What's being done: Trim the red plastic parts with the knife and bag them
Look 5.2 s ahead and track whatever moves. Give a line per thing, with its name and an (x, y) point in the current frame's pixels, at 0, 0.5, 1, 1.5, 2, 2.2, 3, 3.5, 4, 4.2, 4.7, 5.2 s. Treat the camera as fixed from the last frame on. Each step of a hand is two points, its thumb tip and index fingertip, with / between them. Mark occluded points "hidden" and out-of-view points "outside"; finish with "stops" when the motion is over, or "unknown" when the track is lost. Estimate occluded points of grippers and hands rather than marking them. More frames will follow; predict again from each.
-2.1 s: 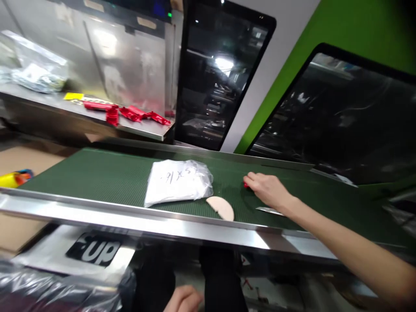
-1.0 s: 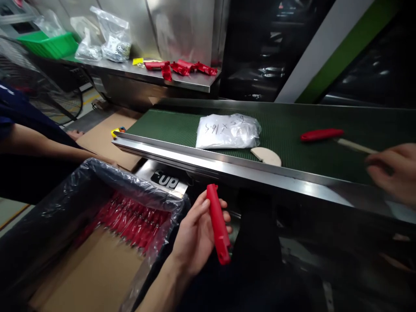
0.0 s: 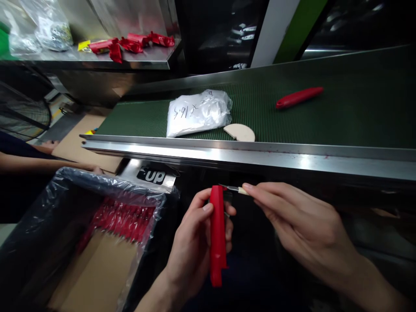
red plastic housing part: (218, 235) (218, 237) (216, 234) (208, 222) (210, 240) (213, 250) (215, 260) (219, 274) (214, 274) (215, 277) (216, 269) (228, 274)
cream-handled trimming knife: (247, 192) (248, 194) (248, 203) (245, 243) (260, 207) (258, 203) (261, 209) (268, 197) (261, 213) (261, 213) (337, 191) (270, 221)
left hand: (214, 202)/(220, 194) (215, 205)/(222, 197) (213, 202)/(219, 195) (204, 192)/(210, 184) (225, 217)/(217, 202) (229, 229)/(221, 212) (226, 234)/(231, 222) (227, 247)/(239, 236) (219, 231)/(249, 260) (221, 231)/(253, 260) (217, 227)/(229, 237) (237, 246)/(238, 245)
right hand: (266, 207)/(245, 189) (268, 209)/(248, 191) (271, 218)/(247, 201) (277, 258)/(240, 245) (280, 230)/(256, 212) (277, 224)/(252, 206) (279, 227)/(255, 213) (283, 222)/(263, 205) (282, 232)/(256, 223) (283, 233)/(256, 224) (278, 246)/(269, 217) (236, 222)/(238, 232)

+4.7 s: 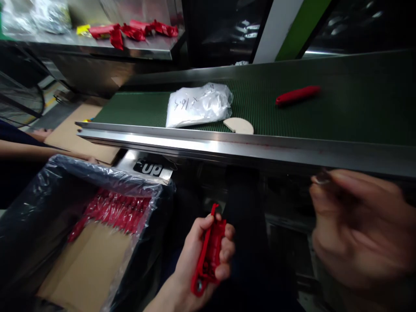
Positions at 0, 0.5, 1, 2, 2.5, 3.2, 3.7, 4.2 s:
red plastic housing part: (209, 250) (221, 254) (174, 243) (161, 201) (161, 198) (153, 192) (147, 194) (158, 191)
cream-handled trimming knife: (326, 179) (264, 208) (267, 199) (231, 235) (234, 226) hidden hidden (306, 133)
left hand: (212, 213)/(224, 222) (231, 228)/(231, 228) (183, 201)/(203, 205) (150, 175)/(165, 162) (153, 173)/(167, 163) (150, 171)/(159, 162) (145, 176)/(153, 167) (154, 172)/(161, 165)
right hand: (270, 227)/(262, 201) (230, 205)/(232, 216) (246, 205)/(244, 181) (209, 248)/(176, 239) (215, 238)/(183, 228) (245, 115)/(239, 110) (206, 106)/(208, 104) (228, 80)/(225, 75)

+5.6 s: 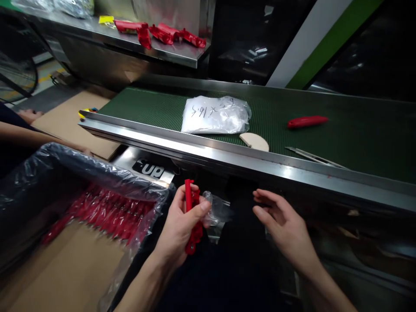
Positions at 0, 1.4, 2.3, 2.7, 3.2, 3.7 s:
red plastic housing part: (192, 218) (260, 209) (251, 212) (242, 229) (238, 233) (223, 231)
small clear plastic bag: (216, 211) (214, 215) (219, 229) (215, 226) (214, 226) (203, 214)
left hand: (212, 200)/(199, 190) (205, 206)/(203, 207) (212, 207)/(208, 210) (211, 206)/(211, 209) (206, 204)/(207, 207) (203, 215)/(207, 220)
right hand: (259, 206)/(255, 194) (300, 232)/(304, 225) (288, 220)/(282, 215) (278, 264)/(265, 251) (273, 278)/(259, 263) (249, 257)/(234, 252)

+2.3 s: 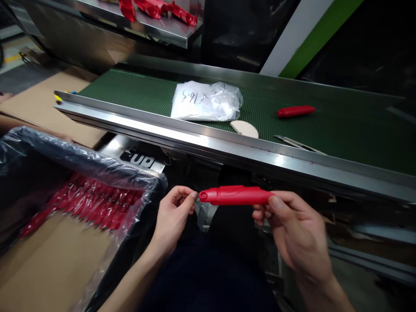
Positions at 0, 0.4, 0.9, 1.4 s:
red plastic housing part: (237, 196) (226, 209) (222, 214) (208, 214)
small clear plastic bag: (205, 213) (202, 210) (200, 210) (190, 198)
left hand: (199, 192)/(196, 196) (198, 191)/(198, 194) (192, 189)/(195, 192) (189, 199)/(193, 204)
right hand: (271, 201)/(266, 197) (259, 241)/(245, 226) (254, 254)/(239, 239) (233, 237)/(218, 232)

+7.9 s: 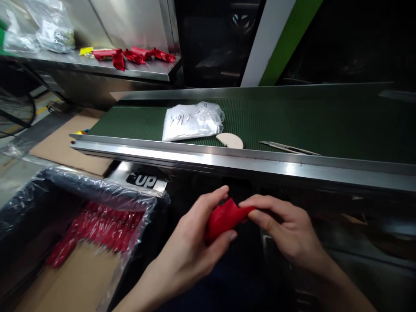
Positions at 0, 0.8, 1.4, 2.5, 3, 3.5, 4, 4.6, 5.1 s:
red plastic housing part: (228, 218) (181, 232) (185, 251) (185, 261) (177, 244) (172, 230) (177, 269) (183, 276) (182, 283)
cream-handled trimming knife: (290, 148) (283, 143) (217, 201) (217, 212) (215, 244) (223, 267) (229, 218) (240, 219) (239, 228)
left hand: (231, 230)/(227, 192) (178, 209)/(184, 198) (183, 222)/(190, 207) (186, 227)/(193, 212) (177, 214)/(184, 202) (170, 204)/(177, 191) (199, 243)/(190, 222) (205, 255)/(200, 229) (196, 255)/(206, 233)
right hand: (252, 210)/(241, 205) (274, 146)/(283, 142) (231, 218)/(204, 204) (232, 225)/(204, 213) (231, 261)/(199, 250) (234, 276)/(206, 270) (238, 233)/(208, 222) (246, 227)/(217, 217) (248, 246)/(221, 236)

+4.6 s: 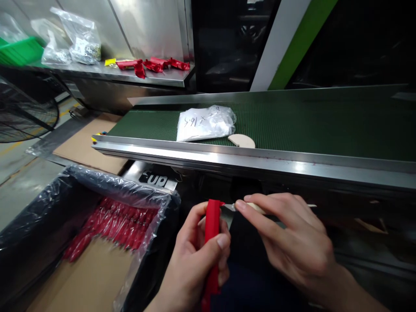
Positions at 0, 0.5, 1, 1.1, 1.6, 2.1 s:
red plastic housing part: (211, 253) (214, 256) (214, 262) (214, 264) (214, 276) (207, 283)
cream-handled trimming knife: (260, 208) (260, 215) (259, 219) (260, 220) (262, 216) (255, 226)
left hand: (231, 235)/(223, 215) (225, 233)/(230, 217) (224, 240)/(232, 223) (221, 242)/(231, 226) (209, 254)/(243, 253) (204, 246)/(237, 271)
right hand: (266, 215)/(240, 203) (270, 232)/(246, 218) (268, 233)/(243, 219) (267, 234)/(243, 221) (274, 227)/(253, 212) (272, 237)/(240, 232)

